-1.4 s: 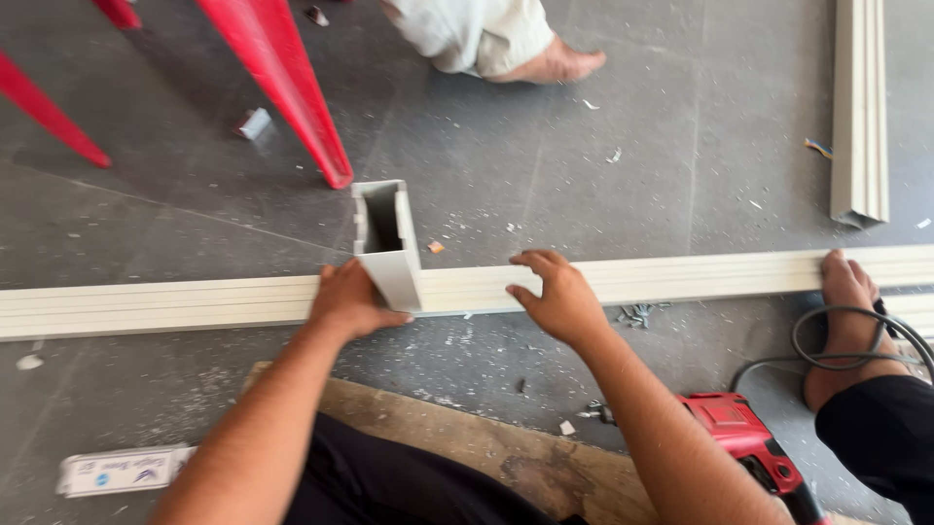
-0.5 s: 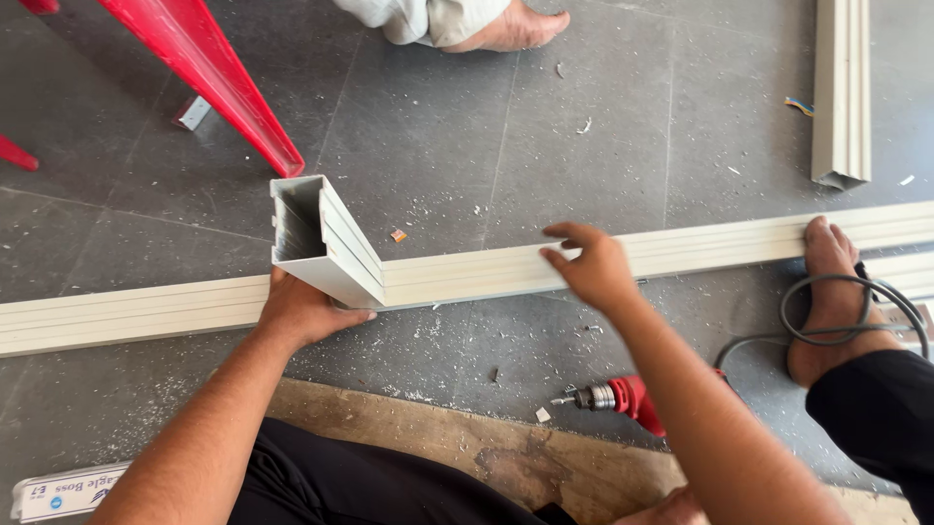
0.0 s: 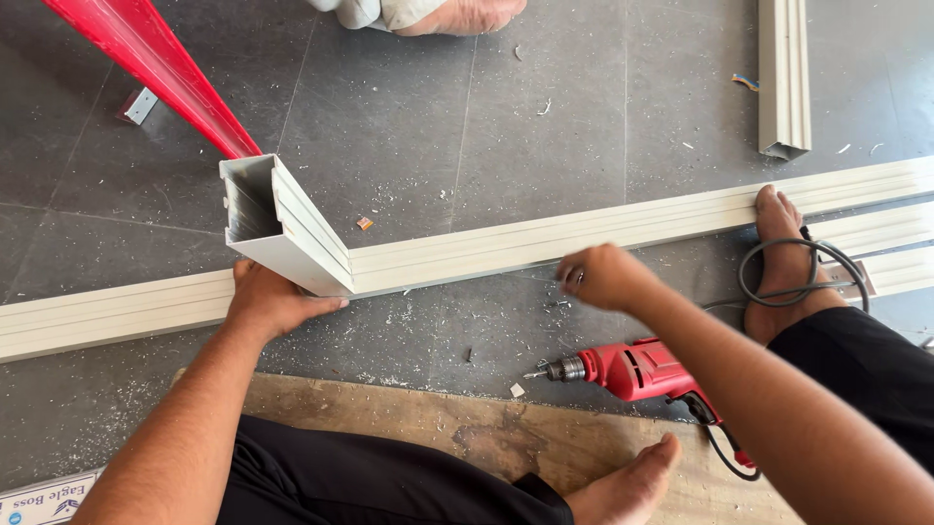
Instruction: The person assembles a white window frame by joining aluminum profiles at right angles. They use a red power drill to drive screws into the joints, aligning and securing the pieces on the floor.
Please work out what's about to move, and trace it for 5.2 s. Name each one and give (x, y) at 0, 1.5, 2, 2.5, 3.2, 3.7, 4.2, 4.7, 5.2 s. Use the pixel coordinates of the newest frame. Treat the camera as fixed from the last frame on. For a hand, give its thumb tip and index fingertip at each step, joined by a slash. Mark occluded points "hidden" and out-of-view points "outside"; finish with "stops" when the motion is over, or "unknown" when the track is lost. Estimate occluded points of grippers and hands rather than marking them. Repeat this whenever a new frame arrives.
red power drill: (647, 370) (647, 370) (647, 370) (655, 367) (617, 272) (501, 115) (369, 51) (395, 148) (395, 157)
right hand: (562, 287)/(562, 277) (521, 372)/(514, 374) (621, 306)/(629, 300) (658, 314)/(670, 353) (662, 250)/(664, 304) (682, 239)/(606, 240) (607, 225)/(565, 202) (543, 290)/(513, 280) (538, 286)/(512, 286)

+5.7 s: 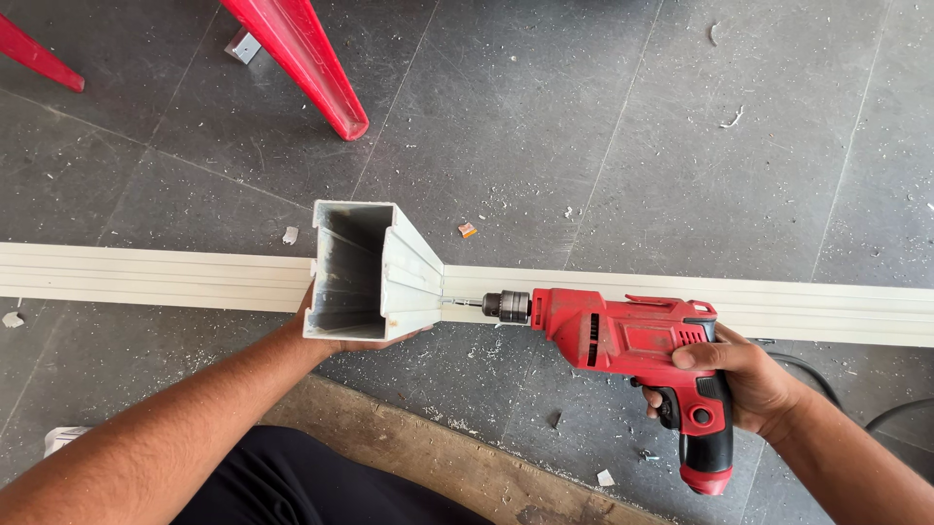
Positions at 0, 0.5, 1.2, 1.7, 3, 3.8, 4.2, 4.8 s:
red power drill: (635, 337) (631, 331) (630, 336) (625, 326) (794, 390) outside outside hidden
left hand: (347, 230)/(406, 234) (355, 234)/(406, 246) (366, 276)/(396, 303) (372, 269)/(397, 291) (402, 325)/(380, 276) (685, 338)/(673, 320) (632, 245)/(626, 241) (567, 236)/(590, 230)
right hand: (677, 358)/(631, 332) (664, 337)/(628, 339) (660, 349)/(628, 337) (654, 349)/(615, 304) (790, 412)/(742, 338) outside outside outside

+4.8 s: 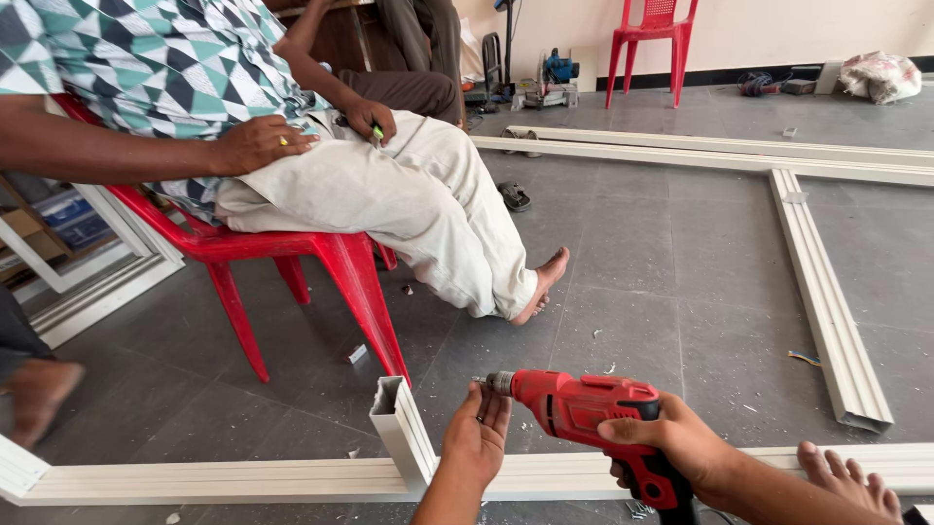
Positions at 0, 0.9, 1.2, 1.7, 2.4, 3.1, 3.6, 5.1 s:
red power drill: (591, 411) (603, 410) (640, 453) (546, 455) (546, 455) (544, 452) (547, 462) (528, 454)
left hand: (471, 386)/(484, 387) (481, 414)/(493, 419) outside/(390, 511) (423, 490)/(427, 462) stops
right hand: (596, 420)/(600, 410) (616, 428)/(614, 400) (647, 455)/(658, 450) (558, 443)/(557, 455) (554, 443)/(553, 459) (548, 439)/(545, 457) (553, 450)/(551, 471) (533, 449)/(528, 462)

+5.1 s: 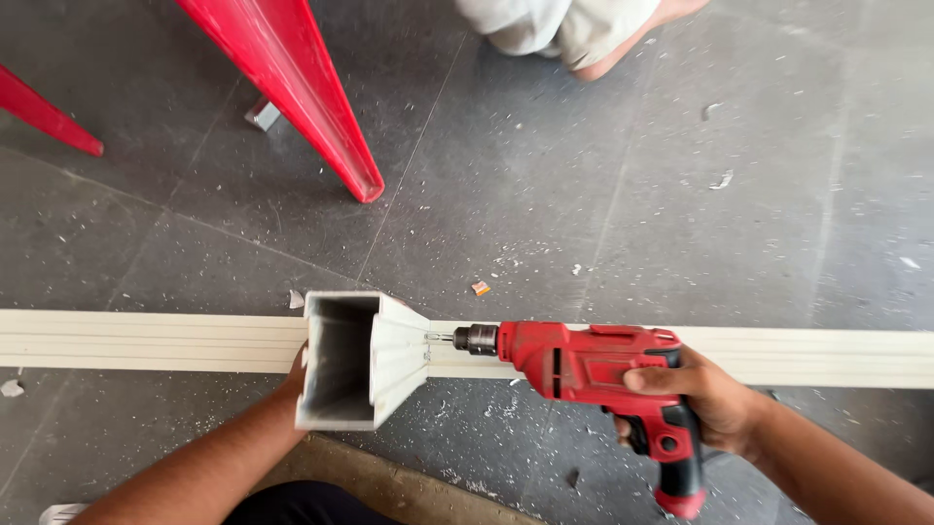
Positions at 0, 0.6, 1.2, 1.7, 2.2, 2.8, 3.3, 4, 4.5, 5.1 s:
red power drill: (601, 367) outside outside stops
white aluminum frame rail with short uprights: (444, 353) (444, 353) (444, 353) (444, 353) (523, 347) (658, 331) (703, 316) (735, 439) stops
left hand: (413, 385)/(418, 332) (410, 395)/(383, 337) (422, 358)/(388, 302) (466, 343)/(440, 292) (522, 340)/(495, 296) (604, 347)/(569, 312) (622, 340)/(594, 277) outside unknown
right hand: (624, 378)/(592, 366) outside/(787, 524) (856, 517)/(867, 508) (924, 413)/outside outside outside outside outside unknown

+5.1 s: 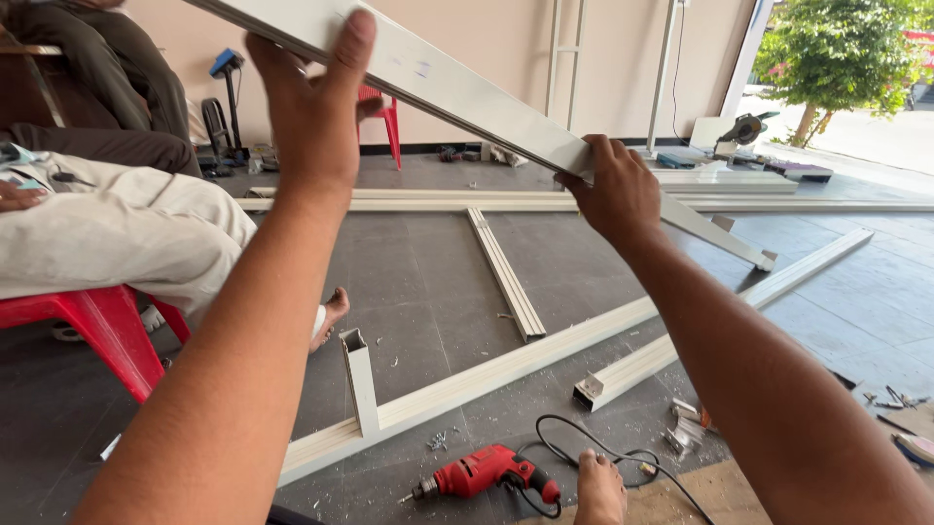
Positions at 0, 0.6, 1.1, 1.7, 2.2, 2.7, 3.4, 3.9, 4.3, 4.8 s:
long white aluminum profile with brackets: (504, 124) (387, 56) (371, 46) (464, 76) (563, 146) (518, 189) (345, 263) (237, 310) (201, 326) (195, 331)
left hand: (373, 53)/(312, 29) outside outside outside (548, 318)/(492, 256) (370, 327)/(348, 265) outside outside outside outside
right hand: (557, 181)/(587, 146) (532, 188)/(567, 155) (446, 148)/(485, 119) (470, 125)/(511, 107) (579, 118)/(612, 97) (651, 154)/(664, 165) (489, 214)/(486, 229) (443, 249)/(455, 268) (425, 266)/(434, 284) (407, 280)/(416, 297)

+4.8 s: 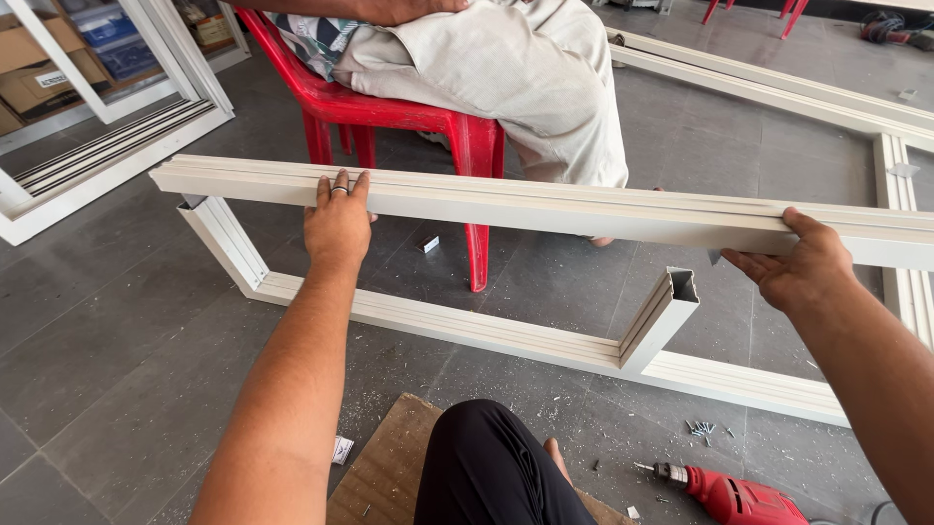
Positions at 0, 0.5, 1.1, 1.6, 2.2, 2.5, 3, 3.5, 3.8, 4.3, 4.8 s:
long white aluminum profile with brackets: (598, 211) (598, 217) (589, 228) (590, 226) (602, 222) (606, 224) (610, 234) (610, 237) (603, 236) stops
left hand: (375, 213)/(364, 172) (373, 221)/(363, 178) (374, 226)/(363, 186) (371, 223)/(361, 185) (372, 224)/(362, 184) (375, 222)/(365, 184) (377, 228)/(367, 189) stops
right hand: (794, 217)/(781, 240) (783, 220)/(769, 244) (761, 233)/(748, 259) (770, 237)/(748, 259) (783, 218)/(773, 251) (793, 223)/(783, 256) (784, 238)/(772, 270) (779, 240)/(770, 272) (776, 243)/(766, 273) (773, 248)/(761, 280) (767, 253)/(757, 287)

